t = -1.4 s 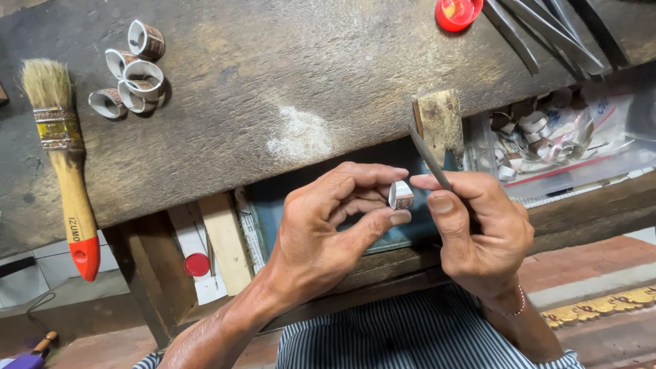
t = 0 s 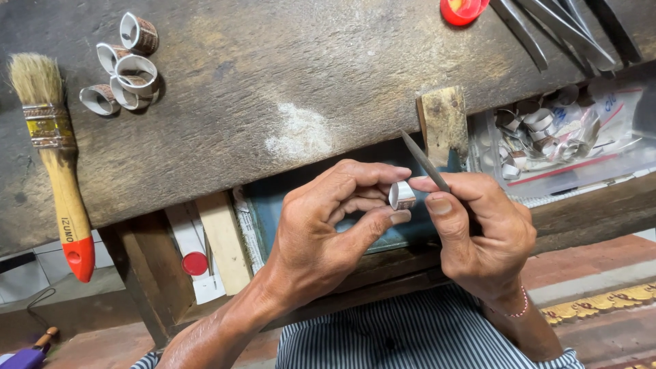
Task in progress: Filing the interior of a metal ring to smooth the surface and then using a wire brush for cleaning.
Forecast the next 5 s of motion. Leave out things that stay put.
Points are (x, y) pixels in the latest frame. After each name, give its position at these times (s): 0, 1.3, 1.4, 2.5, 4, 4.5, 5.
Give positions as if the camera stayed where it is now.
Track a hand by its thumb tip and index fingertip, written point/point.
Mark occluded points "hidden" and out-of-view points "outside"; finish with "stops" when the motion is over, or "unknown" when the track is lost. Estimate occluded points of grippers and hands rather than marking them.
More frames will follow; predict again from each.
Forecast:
metal file with red handle: (439, 179) (441, 176) (440, 176) (439, 177) (435, 179) (436, 178) (458, 171)
left hand: (400, 213)/(401, 177) (409, 222)/(379, 163) (407, 220)/(381, 164) (410, 220)/(400, 177) (402, 214)/(398, 174) (403, 213)/(395, 171) (396, 210)/(398, 164)
right hand: (439, 192)/(425, 182) (440, 185)/(433, 175) (439, 186)/(431, 175) (440, 186)/(430, 176) (436, 189)/(425, 177) (439, 190)/(428, 178) (458, 187)/(448, 169)

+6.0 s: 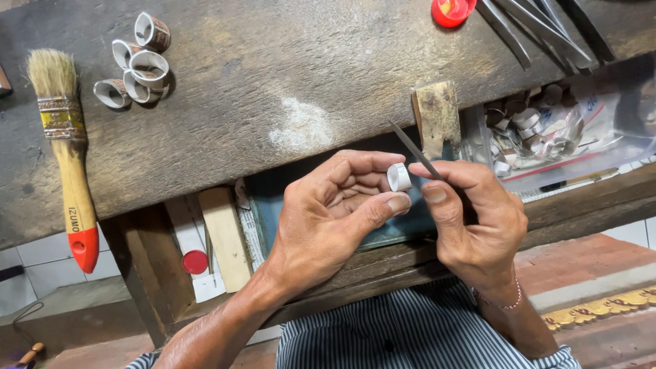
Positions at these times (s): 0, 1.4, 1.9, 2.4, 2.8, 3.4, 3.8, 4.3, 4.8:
wide silver ring: (399, 177) (398, 196) (395, 197) (386, 195) (356, 153) (380, 173) (383, 171) (388, 175) (404, 184)
metal file with red handle: (433, 171) (449, 72) stops
left hand: (403, 205)/(398, 161) (398, 215)/(408, 188) (394, 215)/(410, 189) (393, 208)/(397, 178) (362, 155)/(341, 130) (381, 184)/(374, 143) (380, 192)/(381, 142) (382, 190)/(387, 146) (389, 193)/(404, 158)

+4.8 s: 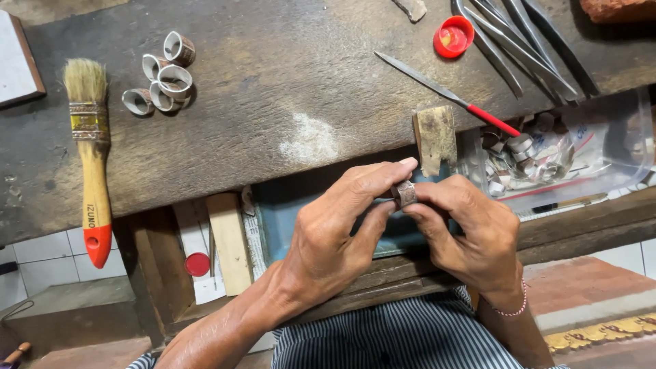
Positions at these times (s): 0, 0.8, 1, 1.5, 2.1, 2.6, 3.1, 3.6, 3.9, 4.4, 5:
wide silver ring: (404, 194) (404, 191) (404, 188) (407, 192) (409, 192) (418, 200) (409, 195) stops
left hand: (390, 201)/(405, 168) (403, 212)/(410, 174) (402, 212)/(410, 169) (408, 213)/(413, 173) (410, 216)/(415, 174) (412, 223)/(402, 204) (409, 216)/(407, 181) (407, 215)/(405, 181) (407, 214)/(404, 180) (407, 214)/(406, 181) (412, 208)/(404, 176)
right hand: (413, 209)/(417, 194) (420, 208)/(419, 197) (421, 208)/(422, 193) (424, 207)/(423, 196) (424, 204)/(424, 196) (438, 196)/(433, 183) (432, 199)/(426, 180) stops

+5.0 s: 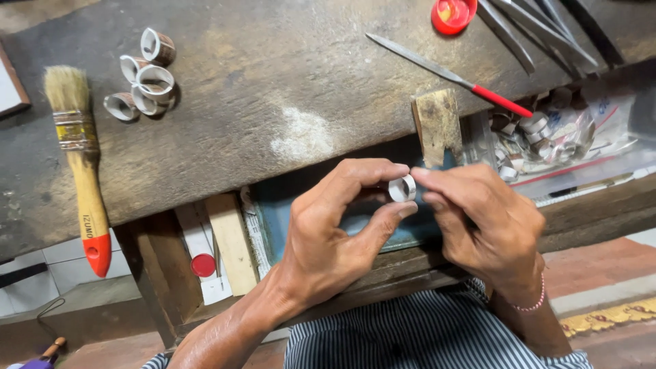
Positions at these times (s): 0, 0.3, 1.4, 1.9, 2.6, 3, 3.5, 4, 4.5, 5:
wide silver ring: (402, 189) (376, 180) (332, 142) (340, 154) (309, 144) (307, 142) (314, 145) (314, 142) (318, 144) (320, 143)
metal file with red handle: (451, 77) (451, 77) (451, 67) (451, 176) (380, 159) (365, 167) (372, 168) (372, 163) stops
left hand: (409, 207)/(398, 172) (387, 190)/(374, 162) (341, 149)/(325, 127) (358, 169)/(329, 140) (317, 148)/(302, 126) (310, 144)/(298, 128) (315, 146)/(308, 125) (317, 141)/(308, 123) (316, 140)/(310, 126) (319, 141)/(313, 125)
right hand: (429, 195)/(422, 173) (506, 113)/(497, 85) (488, 74)/(472, 54) (452, 193)/(423, 171) (400, 200)/(385, 160) (405, 200)/(370, 172) (420, 199)/(375, 171) (433, 203)/(377, 167) (428, 198)/(378, 166) (423, 192)/(382, 161)

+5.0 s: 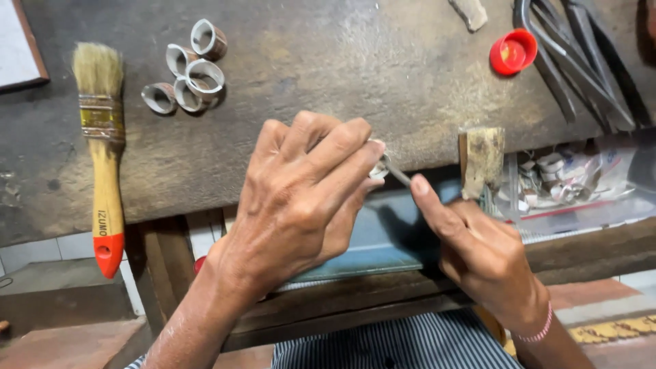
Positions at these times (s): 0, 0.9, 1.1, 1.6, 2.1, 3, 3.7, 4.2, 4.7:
wide silver ring: (378, 167) (375, 167) (374, 169) (374, 172) (374, 175) (425, 221) (444, 220) (442, 222) (450, 236)
metal file with red handle: (406, 181) (403, 180) (403, 185) (406, 186) (406, 185) (466, 209) (468, 217) (476, 221) (483, 210)
left hand: (375, 164)/(375, 149) (363, 165)/(371, 151) (364, 169)/(375, 152) (367, 171)/(375, 159) (364, 173)/(377, 163) (425, 239)/(425, 202) (438, 240)/(450, 201) (430, 226)/(445, 205) (449, 260)/(445, 227)
right hand: (453, 220)/(422, 187) (447, 216)/(420, 185) (457, 220)/(422, 190) (462, 223)/(422, 193) (468, 222)/(420, 192) (447, 231)/(437, 211) (459, 230)/(448, 219) (459, 227)/(454, 218) (470, 218)/(457, 209)

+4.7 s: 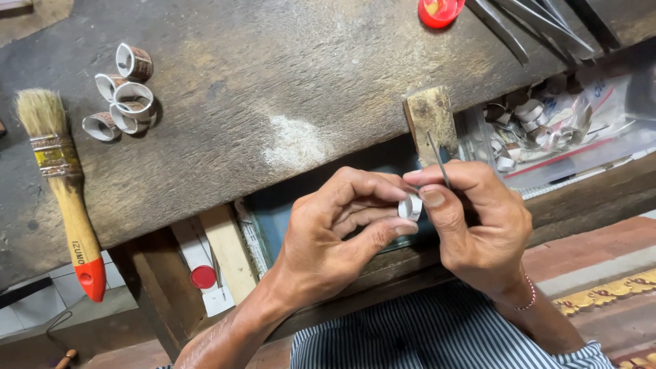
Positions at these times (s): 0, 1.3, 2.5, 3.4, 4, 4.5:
wide silver ring: (410, 207) (394, 196) (306, 149) (381, 127) (405, 96) (398, 98)
metal file with red handle: (444, 174) (427, 188) (355, 154) (455, 151) (445, 138) (450, 136)
left hand: (407, 232)/(398, 199) (389, 207)/(381, 188) (308, 161)/(307, 130) (389, 136)/(378, 112) (414, 110)/(411, 77) (414, 106)/(403, 82)
right hand: (431, 184)/(419, 178) (415, 200)/(418, 182) (395, 195)/(373, 162) (502, 175)/(472, 155) (528, 159)/(468, 136) (535, 154)/(469, 136)

